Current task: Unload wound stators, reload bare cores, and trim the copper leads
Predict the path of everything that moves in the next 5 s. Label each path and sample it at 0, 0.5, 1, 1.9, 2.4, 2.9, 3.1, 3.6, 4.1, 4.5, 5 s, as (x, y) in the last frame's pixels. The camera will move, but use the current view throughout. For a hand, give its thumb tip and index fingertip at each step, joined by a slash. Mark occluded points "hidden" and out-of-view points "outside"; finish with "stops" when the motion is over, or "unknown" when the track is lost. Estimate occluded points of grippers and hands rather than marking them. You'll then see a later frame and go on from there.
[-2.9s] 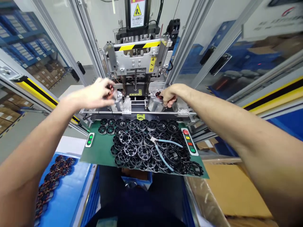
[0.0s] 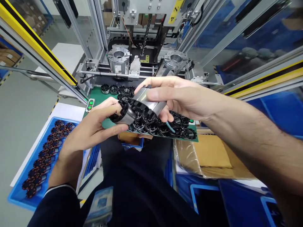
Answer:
bare steel stator core: (148, 104) (176, 60) (191, 38) (182, 55) (178, 55) (175, 60) stops
bare steel stator core: (124, 112) (126, 110) (116, 109) (113, 104) (112, 108) (103, 109) (106, 107) (101, 88) (114, 63) (121, 51) (122, 52)
left hand: (129, 127)/(119, 125) (133, 122)/(123, 121) (120, 112)/(111, 110) (111, 107)/(115, 95) (112, 112)/(113, 104) (97, 111)/(107, 104) (97, 108)/(110, 100) (102, 116)/(95, 108) (110, 115)/(103, 109) (110, 112)/(102, 107) (105, 112)/(97, 109)

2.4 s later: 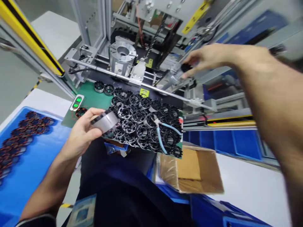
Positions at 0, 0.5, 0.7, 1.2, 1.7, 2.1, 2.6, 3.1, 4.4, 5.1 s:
bare steel stator core: (187, 68) (182, 73) stops
bare steel stator core: (105, 121) (90, 121) (93, 121) (89, 95) (116, 59) (126, 44) (127, 46) (123, 47) stops
left hand: (105, 131)/(106, 114) (83, 128)/(99, 113) (83, 125)/(104, 109) (90, 122)/(82, 110) (100, 117)/(92, 109) (100, 114)/(92, 106) (95, 113)/(85, 109) (93, 113)/(86, 111) (91, 117)/(89, 126) (96, 118)/(91, 126)
right hand: (179, 66)/(186, 62) (166, 49)/(166, 46) (139, 59)/(140, 58) (95, 108)/(109, 96) unknown

